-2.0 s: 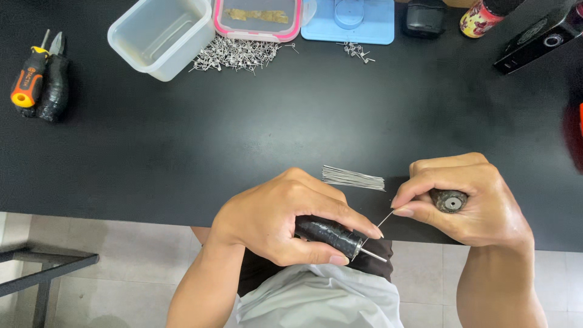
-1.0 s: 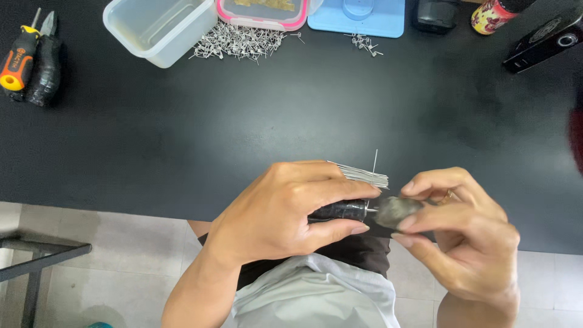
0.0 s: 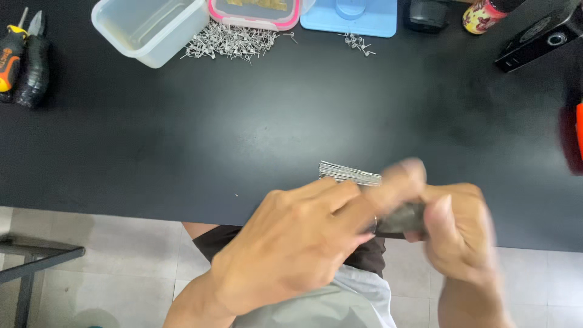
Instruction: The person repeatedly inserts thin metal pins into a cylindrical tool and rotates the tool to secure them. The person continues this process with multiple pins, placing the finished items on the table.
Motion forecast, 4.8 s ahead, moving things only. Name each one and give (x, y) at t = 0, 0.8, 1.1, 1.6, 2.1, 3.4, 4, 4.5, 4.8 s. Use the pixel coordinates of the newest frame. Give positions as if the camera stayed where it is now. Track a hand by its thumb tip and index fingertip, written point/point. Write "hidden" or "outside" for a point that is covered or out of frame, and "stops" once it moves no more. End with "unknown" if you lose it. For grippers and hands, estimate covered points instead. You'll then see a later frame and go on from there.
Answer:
black-handled coiling tool with metal rod: (368, 225) (357, 211) (358, 214) (355, 212) (331, 211) (274, 166) (287, 170) (322, 232) (324, 231)
gray-brown cylindrical winding tool: (402, 220) (388, 200) (388, 202) (382, 203) (435, 180) (425, 191) (424, 186) (452, 209) (442, 200)
left hand: (346, 231)/(396, 180) (351, 218)/(374, 188) (351, 221)/(374, 178) (350, 218)/(376, 152) (351, 226)/(363, 177) (298, 176)/(303, 134) (312, 185)/(319, 154) (340, 256)/(370, 218) (341, 256)/(372, 220)
right hand: (407, 218)/(402, 215) (425, 184)/(398, 199) (402, 195)/(393, 202) (404, 192)/(418, 219) (404, 173)/(415, 162) (386, 173)/(384, 178) (382, 171)/(382, 173) (396, 213)/(398, 211) (386, 205)/(387, 204)

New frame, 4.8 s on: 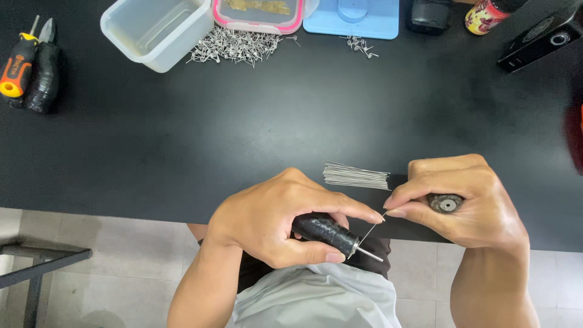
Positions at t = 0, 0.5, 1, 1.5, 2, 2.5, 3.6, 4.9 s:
black-handled coiling tool with metal rod: (328, 233) (329, 230) (335, 210) (337, 215) (365, 230) (359, 220) (353, 216) (300, 181)
gray-brown cylindrical winding tool: (445, 202) (430, 190) (408, 214) (392, 215) (399, 219) (395, 211) (392, 211) (428, 181)
thin metal pin: (369, 233) (374, 206) (373, 167) (360, 174) (378, 236) (373, 240) (367, 218) (324, 178)
left hand: (345, 257)/(376, 222) (349, 252)/(372, 226) (360, 228)/(369, 191) (359, 231)/(365, 193) (365, 236)/(381, 198) (359, 228)/(377, 179) (357, 226)/(360, 201) (317, 189)/(320, 172)
right hand: (390, 208)/(391, 206) (401, 212)/(399, 185) (390, 232)/(420, 206) (387, 231)/(411, 209) (433, 213)/(405, 208) (392, 231)/(391, 186) (392, 225)/(383, 190) (397, 165)/(401, 167)

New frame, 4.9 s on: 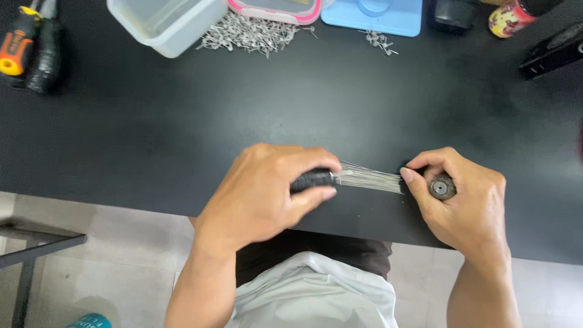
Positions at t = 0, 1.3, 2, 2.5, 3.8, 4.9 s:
black-handled coiling tool with metal rod: (312, 179) (343, 238) (344, 242) (344, 241) (359, 214) (378, 218)
gray-brown cylindrical winding tool: (442, 187) (487, 219) (465, 210) (463, 210) (413, 218) (413, 211)
thin metal pin: hidden (395, 252) (390, 234) (389, 232) (384, 172) (389, 217)
left hand: (330, 189)/(334, 172) (357, 260)/(399, 220) (360, 269)/(391, 246) (360, 268)/(390, 245) (380, 230)/(388, 194) (381, 232)/(413, 186)
right hand: (410, 168)/(414, 170) (425, 222)/(425, 220) (407, 219)/(406, 219) (407, 215)/(407, 217) (404, 228)/(431, 214) (418, 217)/(402, 206)

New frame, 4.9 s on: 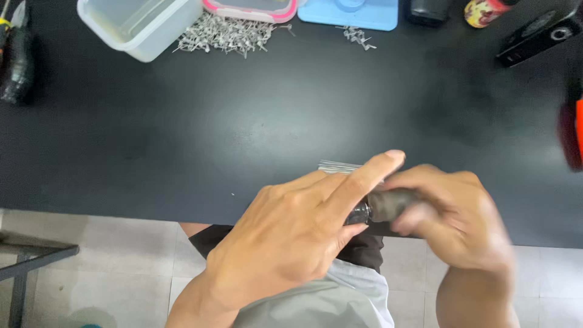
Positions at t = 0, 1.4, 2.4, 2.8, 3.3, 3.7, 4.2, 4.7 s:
black-handled coiling tool with metal rod: (358, 214) (341, 213) (302, 185) (249, 138) (290, 195) (324, 235) stops
gray-brown cylindrical winding tool: (394, 205) (389, 207) (425, 178) (416, 186) (474, 187) (452, 204) (447, 200) (447, 200)
thin metal pin: (369, 212) (364, 209) (329, 183) hidden hidden hidden hidden hidden
thin metal pin: hidden hidden hidden hidden (396, 178) (372, 233) (368, 231) (365, 229)
left hand: (362, 227)/(390, 180) (352, 233)/(365, 151) (316, 190)/(321, 172) (263, 143)/(232, 57) (315, 208)/(335, 163) (340, 263)/(382, 213) (343, 261)/(377, 219) (343, 261)/(374, 221)
right hand: (398, 210)/(384, 200) (402, 219)/(396, 199) (397, 164)/(400, 165) (369, 183)/(381, 160) (414, 170)/(417, 177) (396, 211)/(397, 211) (393, 203)/(394, 205) (391, 199)/(397, 203)

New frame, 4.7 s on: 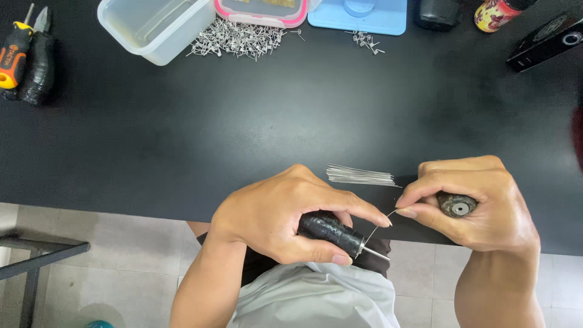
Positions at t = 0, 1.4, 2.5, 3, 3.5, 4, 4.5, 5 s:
black-handled coiling tool with metal rod: (333, 233) (336, 208) (367, 223) (370, 214) (359, 209) (359, 213) (344, 215) (336, 207)
gray-brown cylindrical winding tool: (456, 204) (411, 216) (405, 217) (402, 204) (397, 197) (398, 206) (426, 210) (449, 185)
thin metal pin: (373, 231) (381, 167) (386, 234) (377, 213) (374, 217) (373, 216) (371, 210) (359, 205)
left hand: (351, 263)/(382, 223) (363, 226)/(376, 190) (368, 235)/(389, 188) (362, 220)/(390, 176) (360, 218)/(371, 186) (360, 221)/(372, 182) (365, 246)/(375, 158) (355, 216)/(355, 201)
right hand: (399, 202)/(406, 206) (401, 233)/(425, 206) (414, 231)/(403, 189) (411, 202)/(402, 204) (420, 210)/(410, 195) (392, 223)/(391, 186) (412, 226)/(428, 188) (414, 166)/(427, 166)

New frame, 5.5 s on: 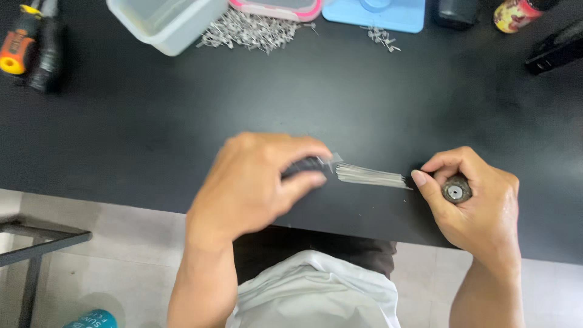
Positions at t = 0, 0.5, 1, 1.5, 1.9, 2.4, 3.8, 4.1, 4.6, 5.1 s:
black-handled coiling tool with metal rod: (306, 168) (281, 149) (309, 185) (342, 232) (341, 231) (340, 233) (363, 217) (380, 224) (381, 218) (378, 210)
gray-brown cylindrical winding tool: (456, 190) (438, 196) (490, 193) (480, 207) (476, 207) (474, 207) (411, 219) (416, 217) (415, 210) (414, 201)
thin metal pin: hidden hidden (406, 180) (388, 231) (384, 233) (390, 224) (377, 175) (404, 247) (393, 215) (387, 213)
left hand: (322, 178)/(327, 157) (298, 157)/(293, 77) (332, 198)/(355, 156) (359, 259)/(400, 217) (358, 258)/(396, 221) (360, 262)/(390, 233) (380, 240)/(385, 200) (381, 235)/(401, 198) (380, 227)/(420, 177) (373, 219)/(386, 192)
right hand: (420, 171)/(430, 175) (392, 186)/(400, 174) (428, 176)/(431, 181) (418, 206)/(418, 209) (414, 206)/(417, 206) (412, 204)/(415, 205) (412, 237)/(429, 208) (436, 221)/(419, 203) (422, 212)/(415, 215) (444, 213)/(429, 196)

